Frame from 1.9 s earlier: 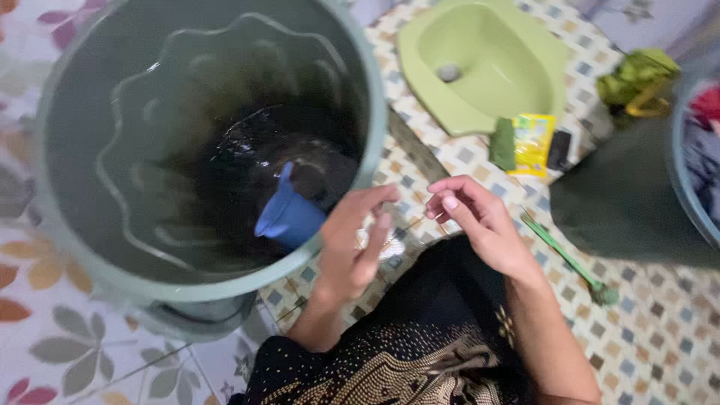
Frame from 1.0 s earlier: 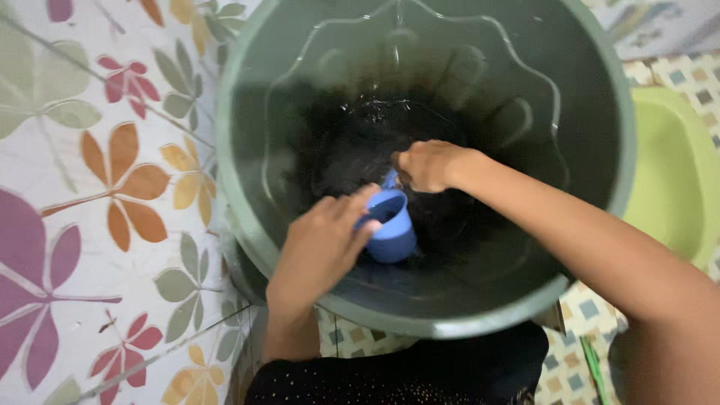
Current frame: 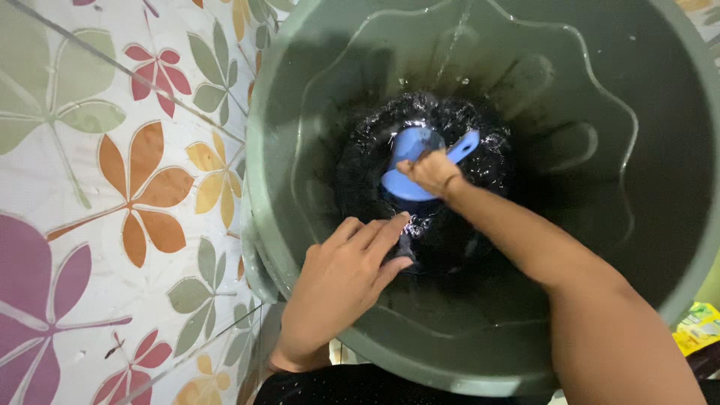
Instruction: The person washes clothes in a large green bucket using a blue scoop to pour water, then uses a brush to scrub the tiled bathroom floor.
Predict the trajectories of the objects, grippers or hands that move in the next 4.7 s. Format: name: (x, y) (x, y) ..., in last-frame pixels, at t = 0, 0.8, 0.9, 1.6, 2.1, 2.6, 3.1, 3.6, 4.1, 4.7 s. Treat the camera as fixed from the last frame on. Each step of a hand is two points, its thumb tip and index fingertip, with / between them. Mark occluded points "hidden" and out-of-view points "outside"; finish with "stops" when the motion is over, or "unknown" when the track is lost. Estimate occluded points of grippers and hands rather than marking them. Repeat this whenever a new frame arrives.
blue plastic water scoop: (419, 161) (398, 175) (412, 149) outside outside outside outside outside outside (637, 382)
left hand: (409, 263)/(404, 214) (366, 204)/(359, 168) (366, 191)/(340, 152) outside (602, 394)/(598, 395) outside outside outside outside outside/(716, 382)
right hand: (422, 168)/(410, 161) (429, 169)/(425, 152) (463, 157)/(463, 138) outside outside outside outside outside outside outside

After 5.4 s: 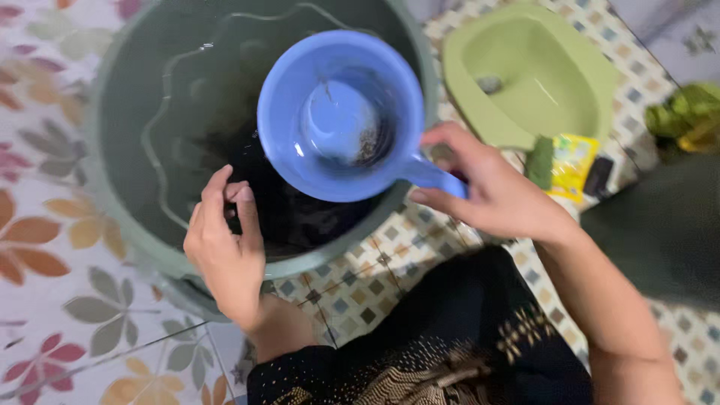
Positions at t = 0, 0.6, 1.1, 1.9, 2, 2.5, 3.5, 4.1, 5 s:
blue plastic water scoop: (344, 118) (326, 144) (339, 147) (247, 150) (257, 113) (581, 145) (586, 325) (595, 286) (453, 91)
left hand: (242, 190)/(226, 168) (219, 190)/(190, 161) (210, 187)/(181, 161) (206, 191)/(202, 177) (205, 195)/(204, 177) (253, 194)/(257, 182) (578, 313)/(582, 299) (621, 289)/(594, 244) (456, 185)/(470, 181)
right hand: (419, 199)/(417, 148) (327, 164)/(319, 159) (347, 170)/(342, 170) (294, 154)/(266, 135) (321, 140)/(293, 106) (641, 276)/(652, 205) (608, 382)/(610, 386) (604, 355)/(604, 344) (526, 199)/(528, 176)

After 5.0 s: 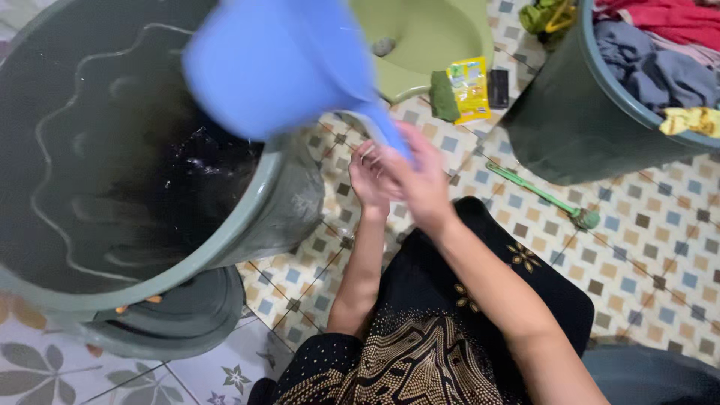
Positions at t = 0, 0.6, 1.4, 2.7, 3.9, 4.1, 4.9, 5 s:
blue plastic water scoop: (287, 65) (209, 158) hidden hidden hidden hidden hidden hidden
green long-handled scrub brush: (542, 195) (542, 195) (529, 195) (575, 212) (551, 220) (560, 216) (558, 223) (580, 212)
left hand: (354, 153)/(369, 141) (399, 173)/(407, 167) (501, 186)/(503, 174) (502, 217)/(504, 219) (500, 210)/(499, 213) (497, 213)/(497, 214) (495, 207)/(495, 209) (493, 208)/(493, 209)
right hand: (386, 153)/(383, 128) (447, 157)/(426, 151) (521, 210)/(509, 209) (576, 214)/(557, 217) (548, 231)/(534, 233) (556, 225)/(542, 220) (550, 236)/(534, 237) (552, 218)/(559, 215)

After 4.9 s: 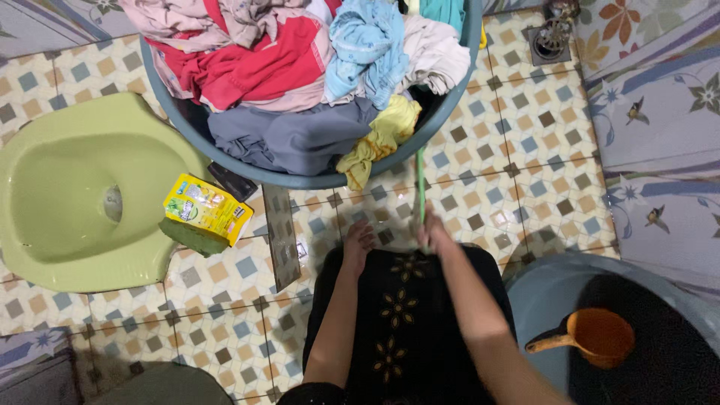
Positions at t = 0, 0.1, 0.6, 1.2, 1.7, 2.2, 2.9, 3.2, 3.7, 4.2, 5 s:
green long-handled scrub brush: (422, 189) (427, 168) (429, 171) (430, 166) (394, 233) (500, 203) (484, 203) (462, 218) (478, 243) (470, 244) (434, 221)
wide blue-grey plastic basin: (613, 337) (613, 337) (613, 337) (613, 337) (613, 337) (613, 337) (613, 337) (613, 337) (613, 337) outside (604, 139)
left hand: (362, 224)/(364, 220) (361, 226)/(364, 222) (357, 227)/(362, 221) (354, 224)/(362, 222) (359, 229)/(364, 226) (360, 235)/(364, 233) (396, 239)/(398, 233) (476, 240)/(469, 237) (490, 261)/(484, 254) (485, 263)/(478, 252) (453, 236)/(439, 218)
right hand: (427, 204)/(416, 220) (412, 195)/(415, 183) (425, 180)/(428, 183) (431, 171)/(431, 180) (419, 258)/(425, 259) (493, 236)/(497, 243) (474, 239)/(473, 249) (470, 258)/(459, 261) outside outside outside

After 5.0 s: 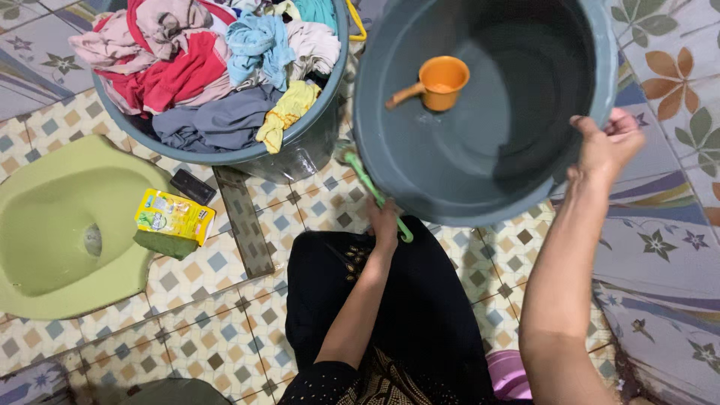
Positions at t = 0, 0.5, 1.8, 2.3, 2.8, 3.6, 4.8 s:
green long-handled scrub brush: (374, 191) (372, 184) (396, 194) (467, 226) (432, 228) (418, 240) (489, 213)
wide blue-grey plastic basin: (484, 99) (467, 106) (434, 93) stops
left hand: (390, 199)/(379, 189) (388, 197)/(383, 186) (409, 207)/(402, 203) (426, 238)/(428, 230) (406, 219)/(410, 210) (401, 236)/(402, 228) (448, 204)/(444, 194)
right hand: (580, 118)/(603, 112) (516, 190)/(539, 189) (415, 212)/(402, 220) (466, 235)/(456, 237) (451, 257)/(453, 259) (439, 268)/(441, 264) (480, 241)/(483, 238)

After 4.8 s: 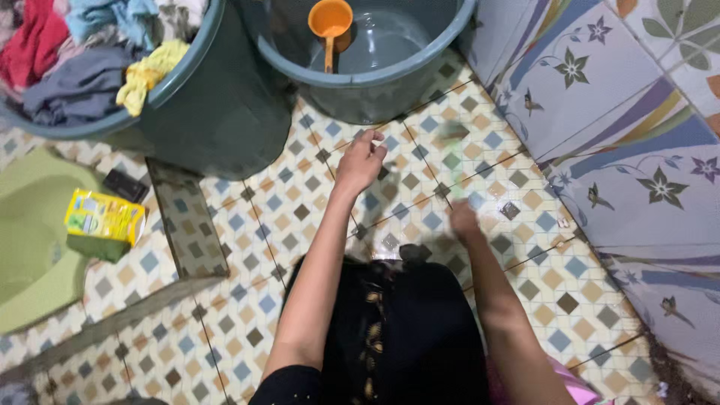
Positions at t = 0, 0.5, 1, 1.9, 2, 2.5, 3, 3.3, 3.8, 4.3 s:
green long-handled scrub brush: (456, 169) (457, 143) (376, 192) (391, 201) (416, 169) (400, 219) (478, 183) (388, 220) (484, 212) (458, 211)
left hand: (382, 148)/(378, 138) (353, 140)/(347, 130) (343, 137)/(339, 128) (367, 143)/(362, 132) (364, 143)/(359, 132) (381, 143)/(375, 132) (378, 151)/(373, 139) (382, 152)/(377, 141) (377, 149)/(372, 137) (383, 150)/(379, 136)
right hand: (448, 201)/(454, 199) (454, 174)/(467, 178) (381, 209)/(381, 201) (404, 221)/(407, 217) (423, 211)/(428, 205) (423, 236)/(431, 233) (468, 225)/(477, 209) (411, 246)/(407, 234) (475, 238)/(475, 257) (458, 251)/(465, 263)

